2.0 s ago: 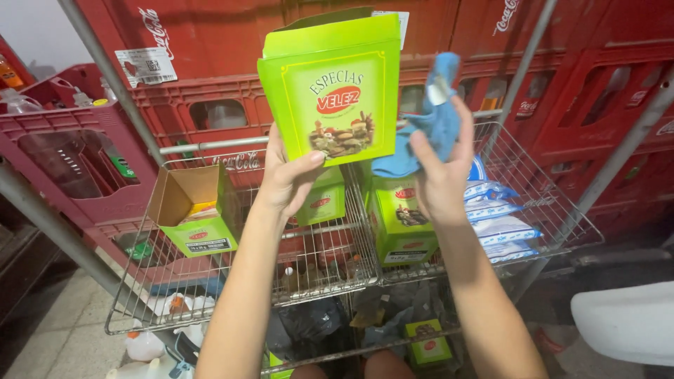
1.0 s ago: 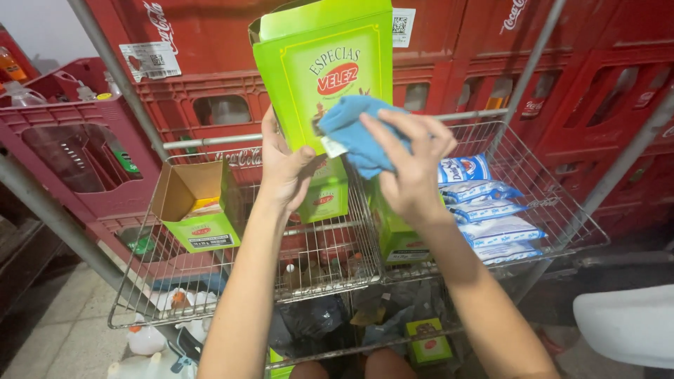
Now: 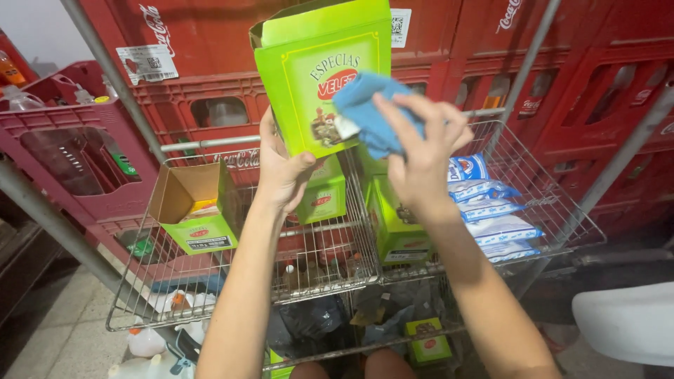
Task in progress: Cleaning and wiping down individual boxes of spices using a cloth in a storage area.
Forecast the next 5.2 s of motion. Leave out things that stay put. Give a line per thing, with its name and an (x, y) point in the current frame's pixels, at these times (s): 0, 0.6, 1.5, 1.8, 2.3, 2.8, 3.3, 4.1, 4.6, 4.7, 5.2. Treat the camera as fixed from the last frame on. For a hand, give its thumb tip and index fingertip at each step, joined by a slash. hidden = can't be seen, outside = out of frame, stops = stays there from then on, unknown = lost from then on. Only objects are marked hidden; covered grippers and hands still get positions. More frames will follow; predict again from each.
green Velez spice box with open flaps and dark green packets: (326, 79) (329, 80) (326, 77) (319, 78) (338, 85) (322, 80) (305, 77) (298, 92) (318, 127) (323, 129) (313, 133)
blue cleaning cloth: (377, 111) (317, 128) (318, 134) (384, 131) (354, 167) (384, 160) (431, 135) (400, 194) stops
left hand: (321, 159)/(283, 99) (319, 165)/(279, 104) (317, 165)/(276, 104) (316, 160)/(274, 93) (320, 163)/(286, 97) (319, 158)/(277, 97) (295, 139)/(268, 96) (249, 122)/(281, 99) (250, 129)/(290, 106) (253, 130)/(294, 111) (245, 116)/(250, 120)
right hand: (407, 138)/(378, 99) (350, 149)/(317, 125) (347, 152)/(319, 128) (395, 160)/(395, 118) (366, 138)/(365, 123) (387, 140)/(382, 131) (436, 148)/(437, 110) (361, 165)/(382, 91) (328, 185)/(327, 120) (336, 180)/(327, 130) (317, 168)/(314, 120)

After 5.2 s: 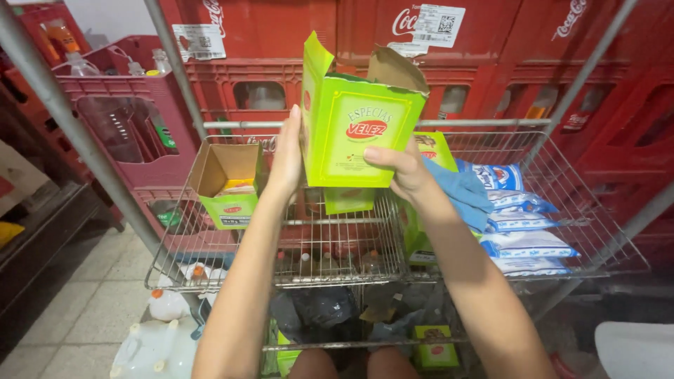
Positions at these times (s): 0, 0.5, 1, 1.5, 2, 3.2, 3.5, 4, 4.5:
green Velez spice box with open flaps and dark green packets: (360, 121) (280, 179) (283, 213) (288, 218) (296, 215) (293, 179) (299, 175) stops
left hand: (301, 97)/(299, 103) (301, 190)/(253, 106) (297, 233)/(267, 171) (291, 238)/(270, 196) (291, 232)/(267, 190) (271, 170)/(276, 167) (275, 165)/(278, 163) (275, 173)/(278, 166) (259, 212)/(232, 167)
right hand: (361, 156)/(362, 109) (304, 203)/(333, 110) (305, 246)/(302, 162) (307, 252)/(302, 185) (311, 227)/(307, 184) (309, 190)/(307, 174) (320, 198)/(307, 180) (331, 192)/(301, 171) (328, 193)/(298, 172)

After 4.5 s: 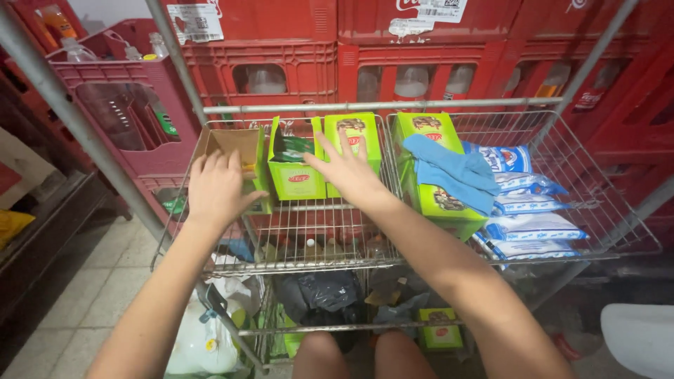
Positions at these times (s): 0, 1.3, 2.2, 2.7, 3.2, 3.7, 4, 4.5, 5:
open green Velez nutmeg box with yellow packets: (234, 166) (284, 137) (399, 145) (396, 148) (397, 144) (377, 118) (384, 117) (369, 120) (354, 109)
blue cleaning cloth: (453, 172) (453, 172) (453, 172) (453, 172) (453, 172) (446, 160) (450, 151) (424, 97) (366, 163)
left hand: (263, 196)/(235, 151) (301, 196)/(312, 183) (374, 189)/(307, 114) (360, 206)/(340, 110) (377, 184)/(353, 112) (365, 143)/(330, 87) (367, 142)/(331, 93) (364, 144)/(321, 98) (342, 140)/(299, 96)
right hand: (332, 177)/(301, 156) (318, 230)/(351, 97) (395, 205)/(484, 115) (414, 201)/(458, 98) (435, 196)/(460, 72) (437, 184)/(442, 148) (457, 169)/(451, 145) (428, 135)/(437, 100) (372, 184)/(361, 163)

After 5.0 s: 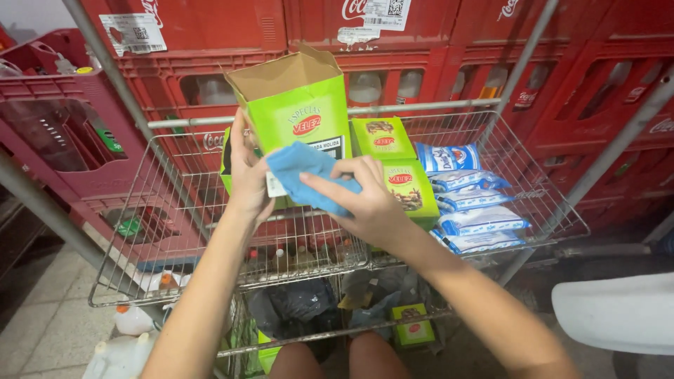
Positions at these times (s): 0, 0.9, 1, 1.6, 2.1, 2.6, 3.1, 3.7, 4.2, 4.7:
open green Velez nutmeg box with yellow packets: (296, 121) (285, 128) (275, 129) (211, 135) (159, 145) (190, 181) (189, 202) (190, 187) (186, 178) (184, 175)
blue cleaning cloth: (309, 177) (293, 168) (297, 180) (377, 137) (392, 178) stops
left hand: (288, 153)/(242, 110) (272, 172)/(222, 117) (265, 172)/(215, 116) (197, 172)/(150, 117) (141, 185)/(86, 132) (162, 233)/(109, 154) (169, 243)/(162, 188) (184, 217)/(161, 179) (177, 202)/(127, 163) (289, 191)/(234, 121)
right hand: (319, 196)/(304, 176) (304, 192)/(290, 169) (307, 197)/(290, 176) (390, 169)/(376, 138) (322, 178)/(326, 129) (178, 234)/(190, 145) (192, 244)/(192, 171) (195, 218)/(188, 163) (189, 226)/(176, 167) (333, 200)/(343, 132)

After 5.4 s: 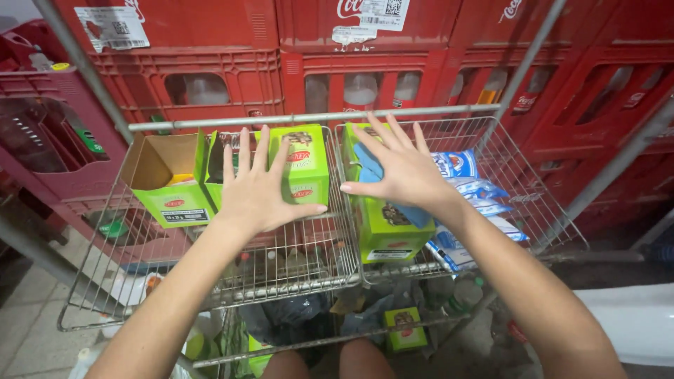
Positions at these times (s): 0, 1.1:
left hand: (333, 208)/(287, 143) (134, 161)/(212, 103)
right hand: (337, 191)/(352, 129) (489, 125)/(427, 119)

